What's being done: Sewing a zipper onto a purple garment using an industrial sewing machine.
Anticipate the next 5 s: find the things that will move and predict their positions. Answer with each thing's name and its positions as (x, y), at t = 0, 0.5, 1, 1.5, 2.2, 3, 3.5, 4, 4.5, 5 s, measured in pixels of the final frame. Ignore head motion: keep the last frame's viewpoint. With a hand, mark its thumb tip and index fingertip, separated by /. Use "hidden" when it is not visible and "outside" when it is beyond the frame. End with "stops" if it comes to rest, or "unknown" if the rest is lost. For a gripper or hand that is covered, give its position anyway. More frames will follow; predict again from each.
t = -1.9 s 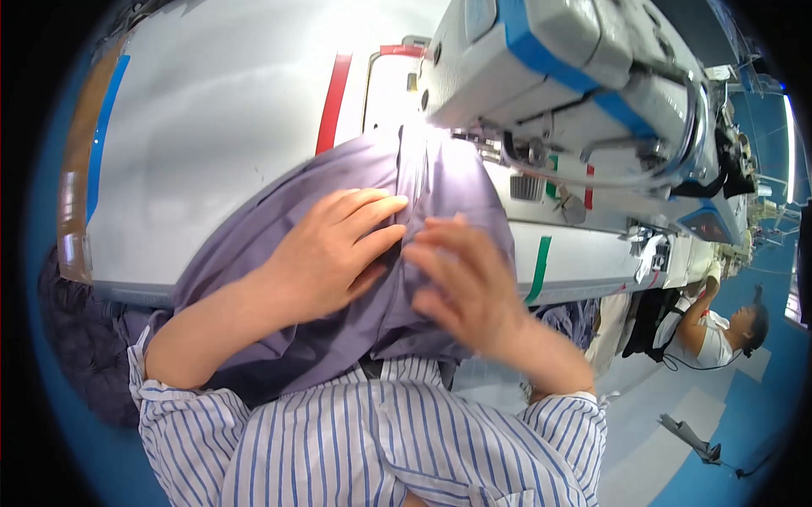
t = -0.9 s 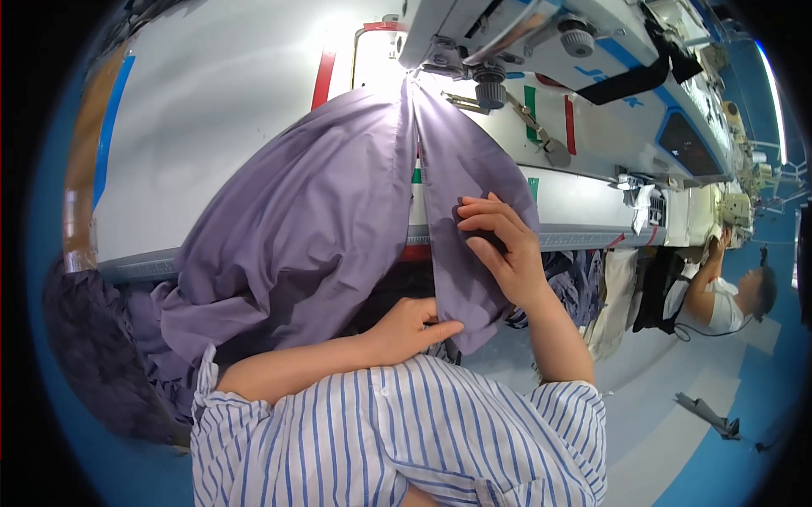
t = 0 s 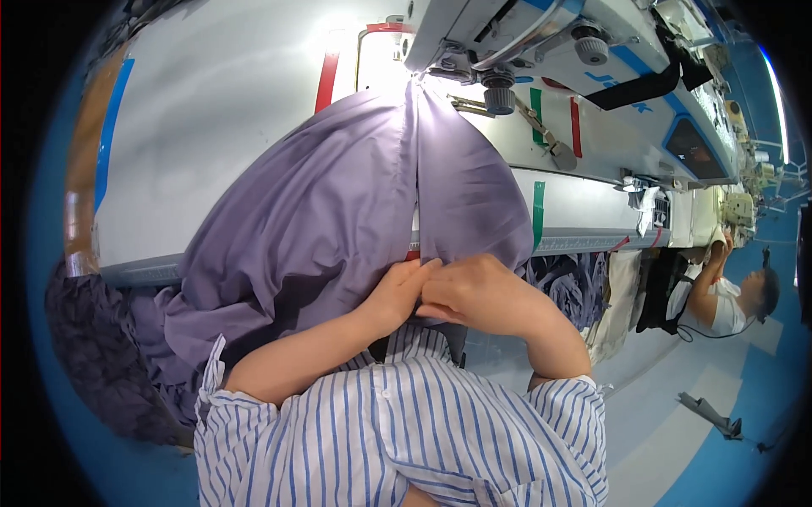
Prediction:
left hand: (431, 261)/(447, 284) (432, 343)/(436, 344) (418, 353)/(424, 345) (392, 223)/(431, 200) (394, 215)/(400, 192) (427, 330)/(448, 304) (451, 307)/(453, 294) (460, 323)/(459, 317) (412, 251)/(436, 263) (428, 275)/(434, 280)
right hand: (426, 300)/(435, 293) (422, 272)/(431, 267) (426, 270)/(431, 260) (360, 312)/(370, 318) (369, 352)/(399, 345) (457, 211)/(455, 224) (455, 208)/(454, 220) (444, 234)/(460, 234) (441, 269)/(454, 268) (425, 255)/(421, 219)

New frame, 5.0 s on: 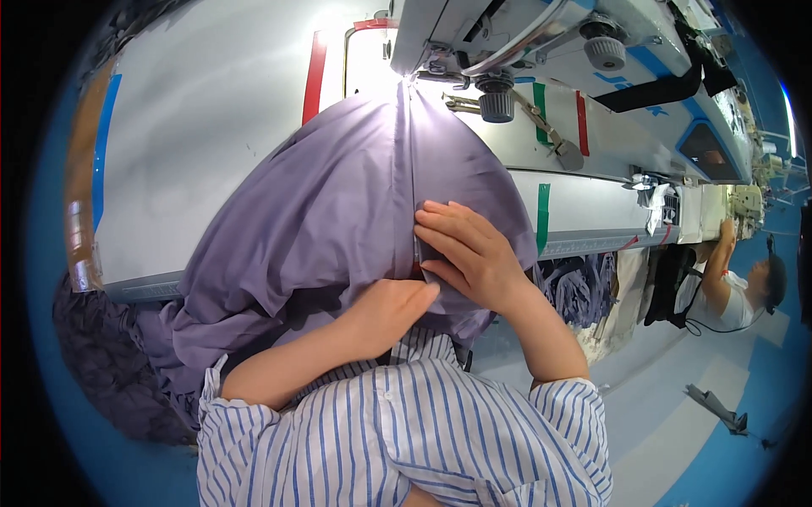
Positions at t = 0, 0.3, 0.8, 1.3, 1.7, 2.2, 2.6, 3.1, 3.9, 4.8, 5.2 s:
purple garment with zipper: (355, 222) (359, 233) (359, 226) (358, 224) (358, 218) (360, 221) (362, 221) (362, 214) stops
left hand: (429, 285)/(435, 288) (386, 212)/(426, 187) (382, 223)/(400, 203) (387, 224)/(405, 207) (384, 223)/(406, 200) (385, 207)/(414, 150) (401, 212)/(419, 153) (404, 201)/(412, 141) (412, 184)/(417, 147) (390, 199)/(404, 179) (386, 198)/(401, 179)
right hand: (426, 264)/(419, 229) (428, 256)/(421, 230) (425, 246)/(427, 232) (424, 246)/(423, 232) (427, 245)/(426, 229) (425, 249)/(425, 236) (433, 248)/(430, 234) (442, 235)/(433, 218) (439, 221)/(434, 207) (430, 216)/(427, 199) (428, 215)/(426, 200)

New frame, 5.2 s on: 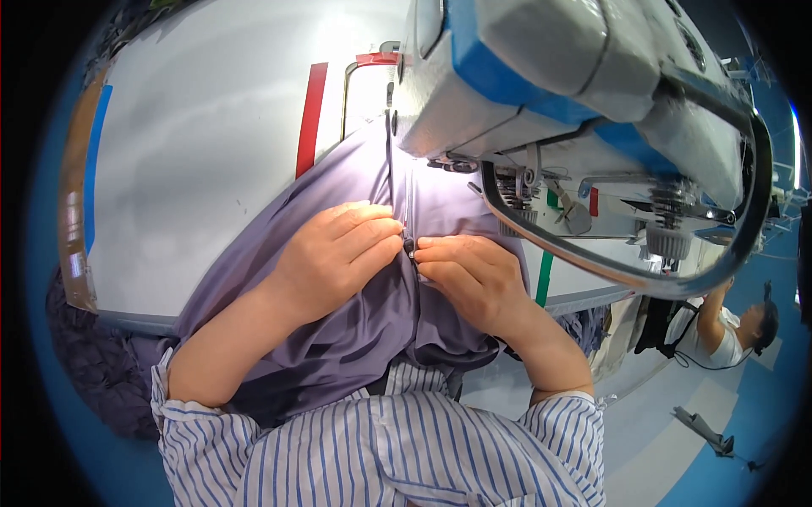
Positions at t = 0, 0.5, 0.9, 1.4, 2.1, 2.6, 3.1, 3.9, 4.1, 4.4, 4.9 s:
purple garment with zipper: (355, 271) (355, 277) (360, 280) (360, 280) (364, 280) (356, 271) (354, 269) (351, 269) (352, 266) (350, 256) (351, 248)
left hand: (384, 259)/(401, 241) (401, 255)/(399, 231) (398, 258)/(402, 231) (379, 253)/(402, 231) (389, 242)/(396, 226) (394, 242)/(394, 229) (373, 239)/(391, 224) (386, 241)/(411, 217) (387, 231)/(412, 207) (385, 223)/(409, 196) (380, 232)/(404, 205)
right hand: (427, 280)/(426, 267) (429, 275)/(429, 263) (432, 272)/(437, 257) (428, 276)/(428, 264) (424, 284)/(419, 271) (424, 285)/(420, 269) (419, 283)/(418, 270) (430, 283)/(425, 270) (433, 272)/(429, 262) (437, 261)/(432, 250) (430, 247)/(429, 235)

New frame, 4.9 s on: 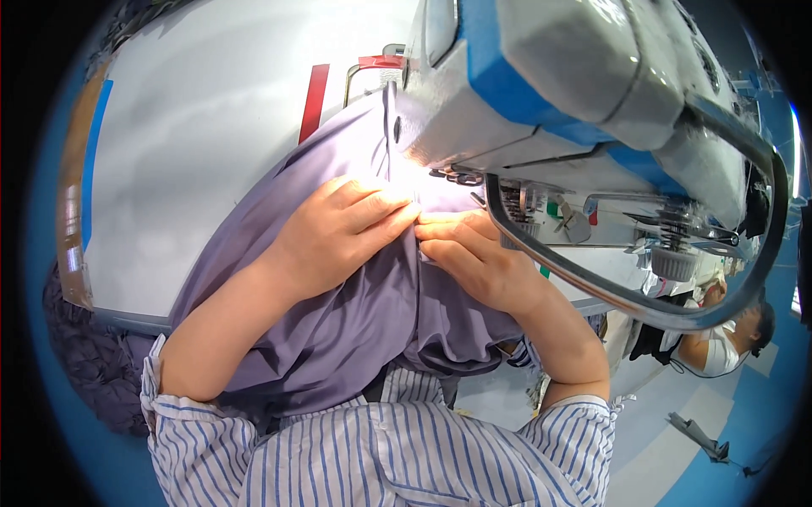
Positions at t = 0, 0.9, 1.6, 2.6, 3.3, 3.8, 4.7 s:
purple garment with zipper: (353, 256) (353, 253) (357, 241) (336, 268) (333, 266) (332, 284) (343, 287)
left hand: (382, 241)/(407, 215) (389, 244)/(408, 217) (376, 212)/(402, 195) (300, 232)/(282, 161) (445, 370)/(448, 359) (276, 328)/(280, 325) (438, 379)/(456, 351)
right hand: (431, 256)/(431, 245) (436, 251)/(431, 241) (440, 239)/(432, 227) (454, 270)/(494, 180) (464, 330)/(464, 308) (327, 428)/(307, 385) (481, 274)/(486, 271)

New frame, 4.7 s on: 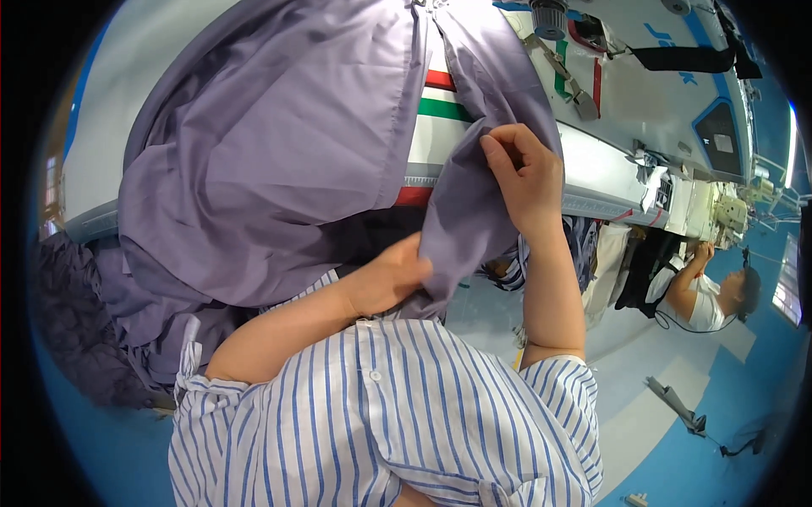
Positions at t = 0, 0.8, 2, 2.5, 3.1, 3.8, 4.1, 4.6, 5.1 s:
purple garment with zipper: (336, 152) (343, 147) (352, 123) (352, 121) (348, 117) (348, 106) (345, 107) (347, 90) (347, 82)
left hand: (441, 256)/(457, 236) (459, 301)/(430, 292) (367, 142)/(399, 126) (375, 166)/(395, 154) (387, 181)/(399, 162) (395, 182)/(404, 171) (401, 111)/(435, 67) (401, 90)/(432, 55) (398, 107)/(426, 64)
right hand: (488, 142)/(493, 142) (439, 217)/(466, 218) (424, 201)/(426, 153) (434, 176)/(435, 157) (428, 181)/(428, 163) (423, 196)/(420, 160) (428, 183)/(421, 168) (442, 176)/(432, 157) (442, 158)/(436, 139)

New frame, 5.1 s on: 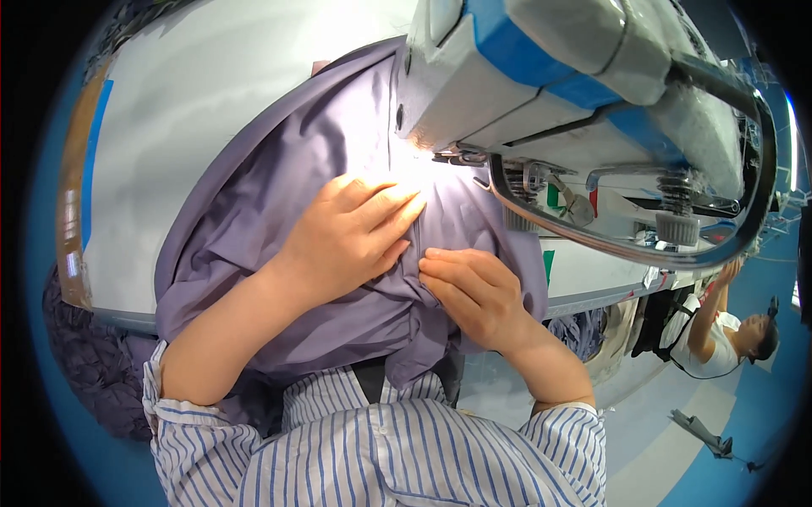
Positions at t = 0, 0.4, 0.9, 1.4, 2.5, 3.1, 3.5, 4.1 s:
purple garment with zipper: (343, 226) (342, 220) (341, 211) (345, 220) (352, 250) (355, 252) (351, 256) (360, 249)
left hand: (393, 246)/(414, 204) (411, 246)/(422, 204) (410, 228)/(420, 191) (377, 230)/(399, 187) (432, 350)/(419, 340) (442, 385)/(426, 377) (416, 329)/(428, 348) (361, 284)/(373, 277)
right hand: (435, 292)/(429, 279) (440, 280)/(431, 267) (439, 259)/(427, 243) (445, 247)/(433, 222) (460, 354)/(473, 284) (431, 340)/(448, 343) (416, 347)/(419, 332) (430, 318)/(416, 299)

